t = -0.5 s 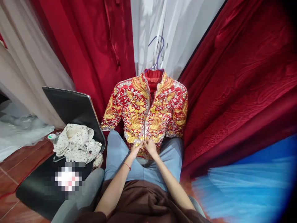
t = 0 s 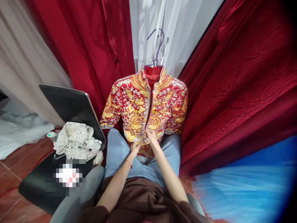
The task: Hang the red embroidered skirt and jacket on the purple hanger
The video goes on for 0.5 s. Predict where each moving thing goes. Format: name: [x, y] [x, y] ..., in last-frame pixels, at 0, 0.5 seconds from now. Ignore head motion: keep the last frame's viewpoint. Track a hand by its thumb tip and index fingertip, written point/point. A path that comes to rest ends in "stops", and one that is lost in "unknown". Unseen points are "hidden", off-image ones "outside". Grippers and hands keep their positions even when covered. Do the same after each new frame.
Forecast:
right hand: [144, 127]/[145, 132] [147, 110]/[146, 115]

